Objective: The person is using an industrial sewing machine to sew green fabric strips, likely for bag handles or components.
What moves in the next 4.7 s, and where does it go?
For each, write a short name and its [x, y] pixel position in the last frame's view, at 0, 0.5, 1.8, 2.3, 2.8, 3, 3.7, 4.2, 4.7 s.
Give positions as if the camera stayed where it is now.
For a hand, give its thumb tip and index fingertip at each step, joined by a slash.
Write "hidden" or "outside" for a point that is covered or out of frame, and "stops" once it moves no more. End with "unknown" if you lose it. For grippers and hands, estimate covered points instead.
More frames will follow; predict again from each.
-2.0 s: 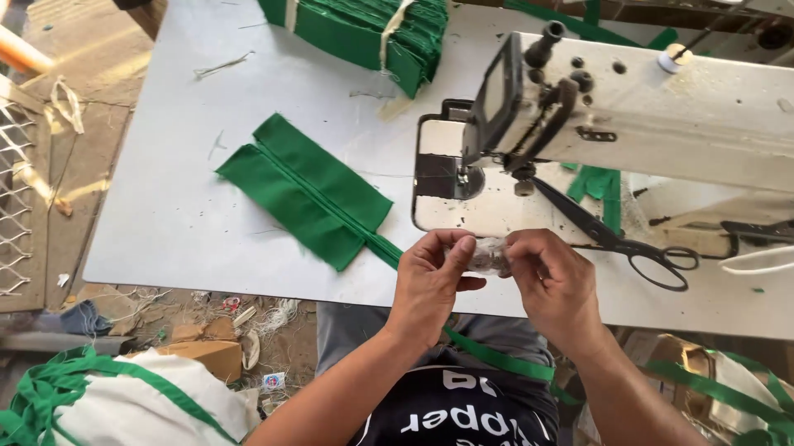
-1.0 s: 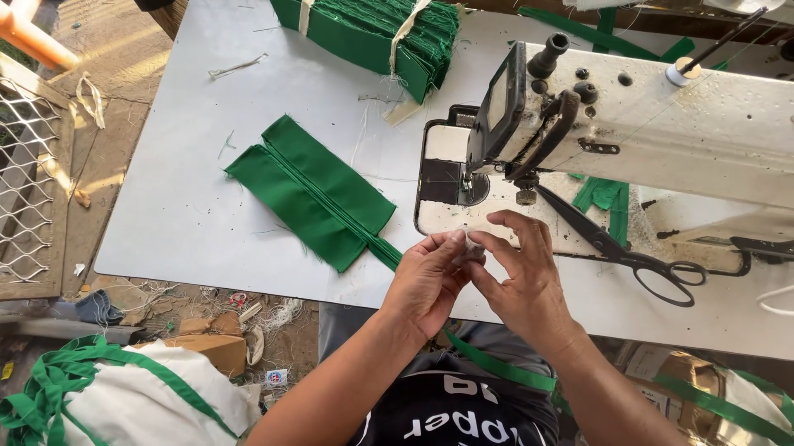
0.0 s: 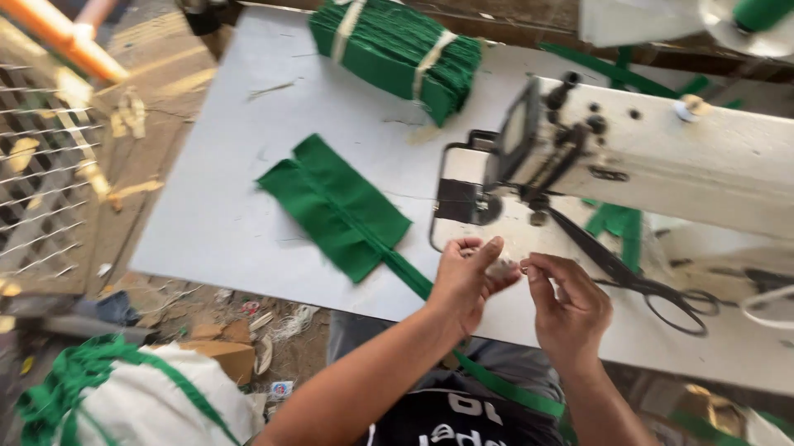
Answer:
green fabric panel with zipper: [336, 208] [336, 208] [331, 211] [329, 205] [328, 205] [315, 205] [322, 205] [331, 200] [342, 213]
small clear plastic bag: [499, 264] [546, 244] [521, 243] stops
small metal zipper slider: [524, 265] hidden hidden hidden hidden hidden hidden hidden [518, 330]
left hand: [497, 241]/[481, 243] [547, 249]/[517, 226] [439, 335]/[431, 307] [420, 310]/[430, 307] [430, 309]/[421, 309] [364, 274]/[370, 254] [329, 204]/[309, 168] [380, 283]/[397, 271] [435, 293]/[442, 302]
right hand: [530, 269]/[530, 261] [574, 315]/[571, 301] [456, 305]/[453, 302] [459, 310]/[460, 320] [461, 302]/[460, 305] [433, 285]/[428, 277] [347, 273]/[347, 255] [460, 420]/[464, 430] [523, 340]/[524, 302]

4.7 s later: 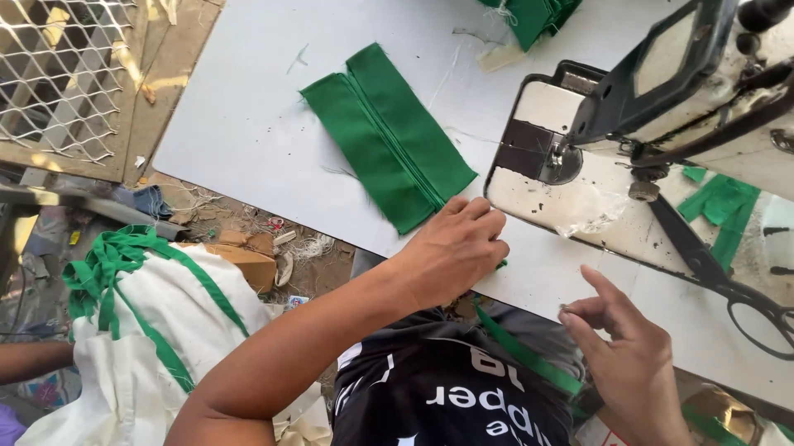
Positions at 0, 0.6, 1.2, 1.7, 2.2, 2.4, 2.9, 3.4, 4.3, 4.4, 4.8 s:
green fabric panel with zipper: [390, 140] [401, 152] [395, 148] [397, 151] [395, 155] stops
small metal zipper slider: [563, 308] [530, 272] [527, 270] [531, 266] [536, 266] hidden hidden hidden hidden hidden [539, 253]
left hand: [478, 251]/[484, 261] [521, 271]/[534, 267] [517, 264]/[515, 267] [523, 266]/[520, 270] [530, 261]/[528, 261] [530, 260]/[525, 266] [533, 256]/[533, 256] [530, 259]/[527, 262] [526, 250]/[530, 256] stops
right hand: [568, 321]/[578, 279] [531, 282]/[538, 271] [533, 277]/[536, 268] [531, 277]/[537, 266] [528, 277]/[542, 253] [540, 270]/[544, 257] [547, 263]/[553, 249] [545, 262]/[547, 255] stops

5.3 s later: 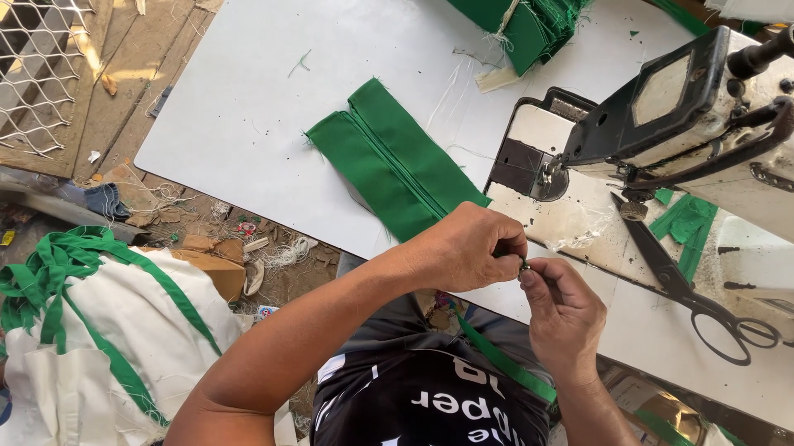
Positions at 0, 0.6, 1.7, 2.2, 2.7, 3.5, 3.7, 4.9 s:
green fabric panel with zipper: [398, 167] [397, 168] [392, 168] [386, 165] [377, 165] [377, 169] [377, 170] [374, 178]
small metal zipper slider: [525, 266] [519, 268] [505, 267] stops
left hand: [510, 261]/[511, 271] [507, 270]/[504, 271] [490, 264]/[488, 265] [486, 263]/[487, 265] [492, 261]/[494, 267] [494, 259]/[499, 267] [488, 260]/[496, 271] [492, 264]/[502, 270]
right hand: [527, 274]/[528, 268] [519, 276]/[518, 271] [506, 279]/[506, 268] [503, 277]/[505, 266] [501, 276]/[501, 267] [507, 274]/[506, 264] [506, 275]/[505, 266] [512, 270]/[506, 260]

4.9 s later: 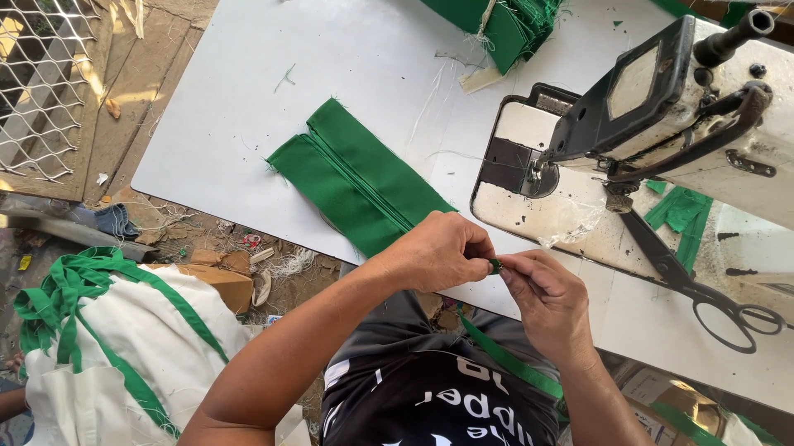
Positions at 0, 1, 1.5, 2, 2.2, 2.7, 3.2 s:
left hand: [483, 264]/[493, 269] [497, 261]/[501, 263] [492, 262]/[505, 254] [499, 264]/[510, 242] [501, 264]/[513, 235] [509, 260]/[518, 229] [504, 261]/[520, 227]
right hand: [503, 268]/[498, 259] [508, 265]/[505, 255] [512, 264]/[509, 253] [514, 259]/[508, 247] [514, 259]/[509, 249] [516, 257]/[512, 250] [519, 260]/[515, 251]

